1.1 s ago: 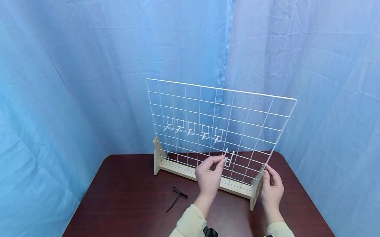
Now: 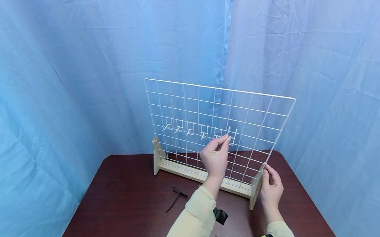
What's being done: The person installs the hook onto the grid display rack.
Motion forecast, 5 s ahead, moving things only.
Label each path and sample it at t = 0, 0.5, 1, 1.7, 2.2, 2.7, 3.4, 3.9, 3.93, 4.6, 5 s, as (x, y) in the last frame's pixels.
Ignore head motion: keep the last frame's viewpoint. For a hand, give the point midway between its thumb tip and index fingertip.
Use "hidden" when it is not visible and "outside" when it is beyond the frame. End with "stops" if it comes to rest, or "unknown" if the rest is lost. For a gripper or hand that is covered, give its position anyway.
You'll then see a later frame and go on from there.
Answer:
left hand: (230, 137) (233, 139) (231, 148) (222, 164) (212, 173) (202, 178) (188, 184) (180, 187) (179, 187) (178, 197) (178, 202)

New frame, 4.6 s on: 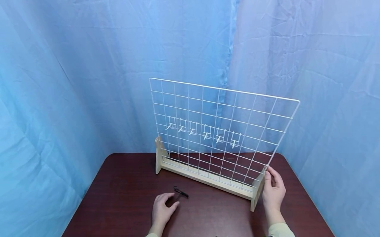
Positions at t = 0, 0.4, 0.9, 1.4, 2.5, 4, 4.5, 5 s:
black wire hook: (180, 194) (180, 194) (180, 194) (180, 193) (179, 192) (193, 156) (193, 148) (193, 149)
left hand: (179, 196) (179, 201) (176, 203) (174, 199) (173, 189) (187, 157) (189, 150) (190, 151)

